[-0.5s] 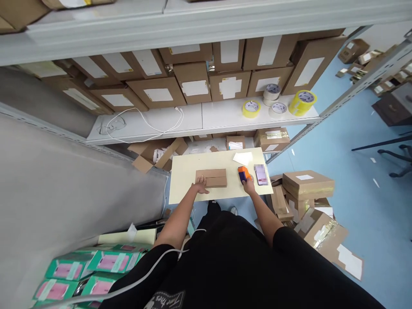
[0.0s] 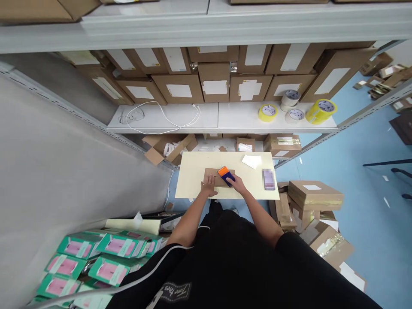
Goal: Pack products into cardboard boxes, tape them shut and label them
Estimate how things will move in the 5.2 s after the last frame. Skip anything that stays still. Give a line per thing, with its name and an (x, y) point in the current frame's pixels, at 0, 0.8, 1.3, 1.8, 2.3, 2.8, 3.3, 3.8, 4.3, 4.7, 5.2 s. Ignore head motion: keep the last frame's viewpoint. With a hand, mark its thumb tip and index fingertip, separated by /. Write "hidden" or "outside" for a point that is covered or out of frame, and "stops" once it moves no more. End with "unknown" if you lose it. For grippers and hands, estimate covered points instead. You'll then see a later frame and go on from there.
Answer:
orange and blue tape dispenser: (226, 175) (229, 178) (226, 175) (229, 175) (224, 176) (223, 175) (223, 176) (222, 175) (223, 176) (242, 176) (240, 178)
left hand: (219, 194)/(214, 176) (223, 170)/(224, 173) (216, 169)/(218, 171) (197, 167)/(198, 168) (197, 173)/(197, 175) (205, 176)/(205, 178) (202, 178)/(202, 181) (207, 172)/(208, 175) (206, 173)/(207, 173) (207, 172)/(208, 173) (202, 171)/(205, 173)
right hand: (227, 178)/(228, 179) (230, 182)/(230, 182) (229, 178)/(230, 179) (231, 177)/(231, 176) (225, 178)/(226, 175) (225, 177)/(226, 174) (224, 176)/(227, 176) (222, 178)/(226, 175) (221, 179)/(227, 174) (240, 177)/(247, 176) (240, 178)/(247, 179)

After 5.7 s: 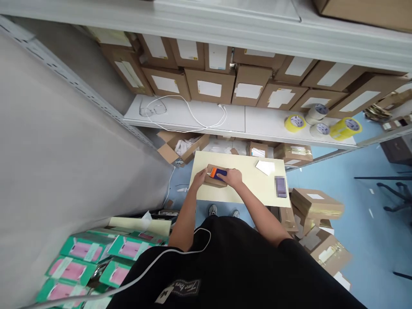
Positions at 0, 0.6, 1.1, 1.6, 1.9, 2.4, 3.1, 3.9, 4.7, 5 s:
small brown cardboard box: (216, 178) (236, 180) (219, 174) (229, 177) (235, 179) (226, 175) (221, 175) (222, 173) (235, 174) (239, 175)
orange and blue tape dispenser: (219, 173) (255, 186) (232, 176) (222, 177) (252, 182) (247, 178) (232, 173) (254, 180) (260, 186) (260, 186)
left hand: (205, 168)/(207, 170) (228, 172)/(228, 170) (207, 166)/(208, 165) unknown
right hand: (217, 175)/(226, 174) (252, 184)/(261, 188) (232, 176)/(239, 180) (222, 176)/(228, 176) (253, 182)/(259, 183) (247, 179)/(253, 180) (234, 174)/(241, 174) (254, 184)/(255, 184) (244, 180)/(241, 179) (243, 190)/(242, 184)

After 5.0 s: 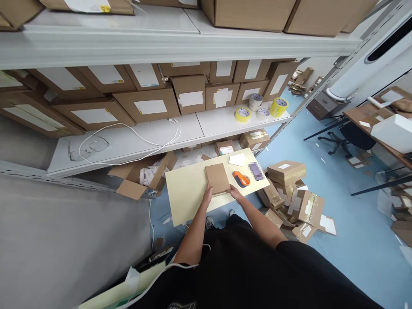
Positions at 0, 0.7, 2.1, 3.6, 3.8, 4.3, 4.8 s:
white label sheet: (236, 160) (236, 160) (239, 165) (249, 159) (245, 157) (238, 156) (227, 157)
white label sheets: (241, 157) (241, 157) (242, 162) (257, 157) (257, 155) (256, 158) (252, 156)
left hand: (215, 186)/(209, 180) (232, 160)/(229, 157) (236, 169)/(230, 162) (252, 160)/(247, 156) (245, 156)/(243, 157) (234, 153)/(231, 154) (227, 161)/(223, 161)
right hand: (226, 191)/(224, 185) (244, 163)/(243, 156) (243, 167)/(242, 162) (251, 156)/(247, 159) (250, 158)/(246, 155) (246, 158)/(245, 159) (243, 158)/(241, 155)

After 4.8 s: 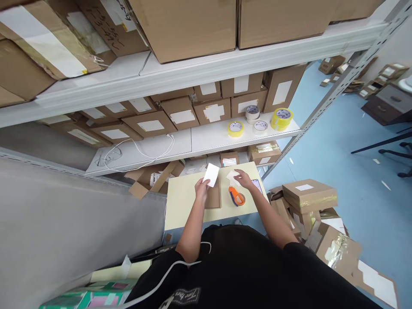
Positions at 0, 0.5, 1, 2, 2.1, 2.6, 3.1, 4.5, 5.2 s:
white label sheet: (211, 175) (216, 172) (217, 173) (217, 174) (217, 174) (221, 183) (222, 185) (140, 195) (155, 197)
left hand: (210, 179)/(207, 178) (219, 179)/(217, 175) (219, 181)/(217, 177) (218, 181)/(215, 176) (218, 181)/(215, 176) (224, 182)/(219, 176) (219, 181)/(223, 181) (135, 201)/(139, 201) (159, 203)/(160, 203)
right hand: (233, 177)/(232, 172) (227, 184)/(227, 184) (226, 183)/(227, 185) (226, 186)/(226, 187) (226, 185)/(226, 187) (226, 183)/(227, 185) (226, 185)/(227, 187) (159, 185)/(162, 183) (156, 199)/(160, 201)

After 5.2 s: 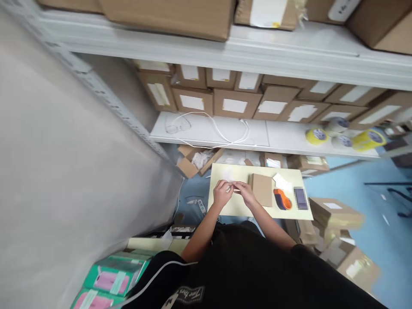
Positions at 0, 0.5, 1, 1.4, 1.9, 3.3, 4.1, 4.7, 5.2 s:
small brown cardboard box: (261, 190) (261, 190) (261, 190) (261, 190) (259, 188) (294, 189) (342, 233) (334, 237) (334, 237)
white label sheet: (229, 180) (264, 184) (264, 187) (262, 188) (263, 188) hidden hidden hidden hidden
left hand: (233, 187)/(234, 187) (261, 191)/(255, 192) (260, 194)/(260, 195) (259, 196)/(259, 196) (264, 194)/(263, 187) (301, 204)/(300, 189) (384, 245)/(381, 232) (384, 228)/(380, 217) (323, 185)/(318, 174)
right hand: (234, 183)/(233, 185) (268, 192)/(267, 194) (270, 194)/(271, 191) (266, 196)/(268, 191) (266, 198)/(267, 193) (308, 213)/(313, 206) unknown

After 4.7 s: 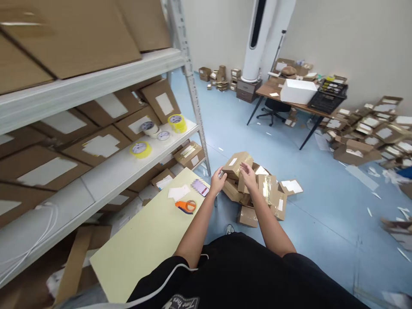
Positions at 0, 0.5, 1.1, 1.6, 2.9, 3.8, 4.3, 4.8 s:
orange and blue tape dispenser: (186, 206) (186, 206) (186, 206) (189, 207) (103, 243) (129, 204) (123, 178) (112, 179)
left hand: (226, 173)/(223, 166) (154, 200)/(149, 192) (149, 222)/(146, 217) (157, 235)/(155, 231) (71, 275)/(86, 264) (67, 222)/(82, 217) (58, 226)/(3, 231) (62, 242)/(37, 240)
right hand: (240, 168)/(241, 162) (168, 193)/(169, 183) (180, 206)/(181, 202) (188, 214)/(191, 210) (121, 241)/(125, 233) (136, 208)/(136, 200) (130, 184)/(129, 175) (121, 180)/(115, 173)

